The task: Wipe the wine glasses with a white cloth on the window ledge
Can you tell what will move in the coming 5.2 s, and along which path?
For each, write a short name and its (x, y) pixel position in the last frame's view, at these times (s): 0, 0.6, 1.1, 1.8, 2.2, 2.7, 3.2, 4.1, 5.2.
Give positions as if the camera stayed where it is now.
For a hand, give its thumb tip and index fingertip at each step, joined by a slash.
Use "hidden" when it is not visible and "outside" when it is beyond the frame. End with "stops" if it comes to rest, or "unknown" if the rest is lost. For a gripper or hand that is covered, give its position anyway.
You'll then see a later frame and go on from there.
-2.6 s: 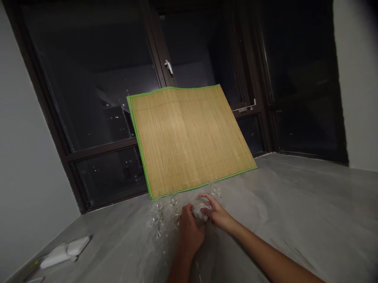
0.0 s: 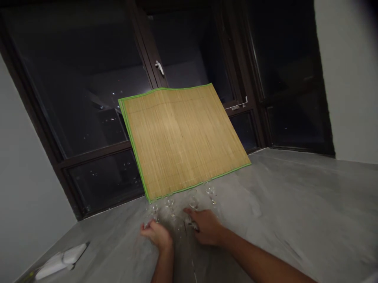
white cloth: (192, 224) (197, 214) (195, 210) (199, 200) (195, 205) (196, 207) (195, 210) (208, 185) (200, 219)
clear wine glass: (149, 222) (165, 216) (175, 213) (190, 208) (188, 207) (190, 210) (189, 211) hidden (212, 201)
left hand: (151, 220)/(144, 222) (167, 213)/(161, 210) unknown
right hand: (196, 231)/(185, 211) (202, 218)/(194, 203) (197, 215)/(193, 196) (199, 203)/(197, 187) (196, 208)/(193, 191) (199, 208)/(194, 191) (197, 217)/(190, 196) (210, 186)/(213, 177) (210, 224)/(202, 212)

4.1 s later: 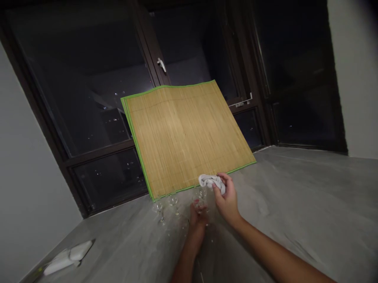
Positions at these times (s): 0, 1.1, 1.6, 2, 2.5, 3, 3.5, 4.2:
white cloth: (212, 182) (204, 217) (206, 211) (193, 212) (201, 198) (200, 204) (196, 207) (196, 210)
clear wine glass: hidden (156, 212) (172, 211) (186, 211) (196, 211) (189, 209) (189, 210) (192, 211)
right hand: (215, 183)/(218, 175) (214, 223)/(206, 210) (215, 217)/(206, 202) (198, 219)/(190, 200) (207, 207)/(199, 190) (200, 208)/(197, 194) (196, 211)/(194, 196) (197, 208)/(194, 195)

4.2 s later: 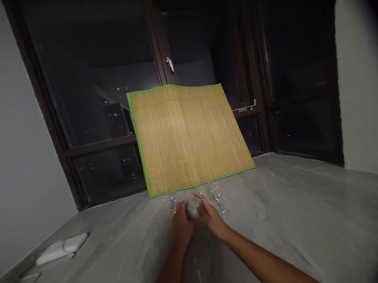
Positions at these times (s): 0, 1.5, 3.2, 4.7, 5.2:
white cloth: (196, 209) (197, 201) (193, 211) (201, 205) (203, 204)
clear wine glass: (192, 210) (200, 201) (208, 203) stops
clear wine glass: (173, 201) (173, 201) hidden (190, 206) (188, 206)
left hand: (187, 215)/(190, 204) (204, 213)/(205, 217) unknown
right hand: (197, 207)/(194, 194) (202, 207)/(199, 198) (202, 217)/(193, 205) (200, 208)/(196, 196) (200, 204)/(200, 196)

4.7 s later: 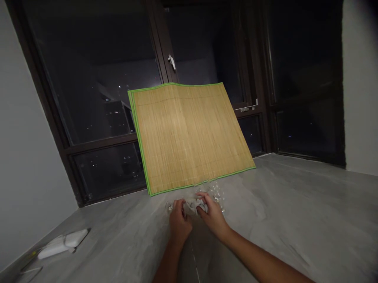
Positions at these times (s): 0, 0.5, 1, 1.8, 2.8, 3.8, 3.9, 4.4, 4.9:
white cloth: (201, 204) (203, 203) (195, 201) (230, 182) (229, 185) stops
clear wine glass: (207, 202) (207, 202) (207, 202) (207, 202) (207, 202) (207, 202) (207, 202) (205, 201) (195, 204)
clear wine glass: (190, 205) (188, 205) (188, 205) (222, 211) (220, 211) (218, 210) (217, 210) (214, 207) (204, 211)
left hand: (186, 216)/(187, 203) (189, 209)/(183, 199) (191, 210)/(188, 203) (217, 212)/(219, 212) (217, 230)/(214, 219) (221, 231)/(215, 210) (221, 230)/(215, 209) (218, 222)/(215, 206) (206, 224)/(208, 209)
right hand: (200, 208)/(196, 195) (200, 203)/(200, 195) (203, 205)/(197, 196) (234, 184)/(235, 178) (233, 185)/(233, 181) (231, 186)/(231, 182) stops

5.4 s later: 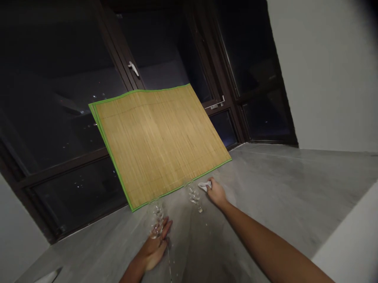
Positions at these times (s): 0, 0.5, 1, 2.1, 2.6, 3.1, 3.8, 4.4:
clear wine glass: (158, 211) (128, 227) stops
clear wine glass: (197, 200) (197, 200) (197, 200) (197, 200) (197, 200) (197, 200) (194, 199) (157, 229)
clear wine glass: (156, 222) (124, 240) (121, 243) (116, 248) stops
clear wine glass: (157, 230) (124, 249) (119, 257) (105, 274) (102, 282) stops
clear wine glass: (193, 192) (193, 192) (193, 192) (193, 192) (193, 192) (193, 192) (191, 192) (156, 219)
left hand: (166, 239)/(171, 222) (140, 252)/(143, 235) (136, 266)/(140, 244) outside/(123, 262) outside/(112, 280) outside/(176, 274) (205, 206)/(200, 198) (167, 237)/(167, 223)

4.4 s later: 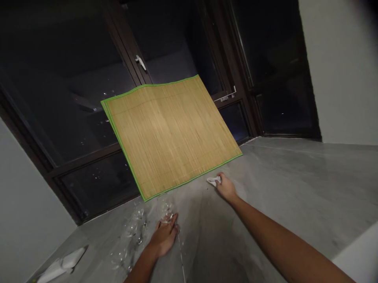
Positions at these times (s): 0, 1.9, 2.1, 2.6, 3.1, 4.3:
white cloth: (214, 181) (210, 184) (209, 183) (208, 187) (203, 189) (189, 202)
clear wine glass: (168, 218) (153, 227) stops
clear wine glass: (120, 258) (120, 258) (120, 258) (159, 227) (191, 201) (184, 206)
clear wine glass: (167, 209) (155, 210) stops
right hand: (217, 180)/(217, 176) (212, 189)/(212, 177) (210, 184)/(212, 174) (215, 192)/(210, 177) (210, 195)/(206, 176) (191, 204)/(184, 188)

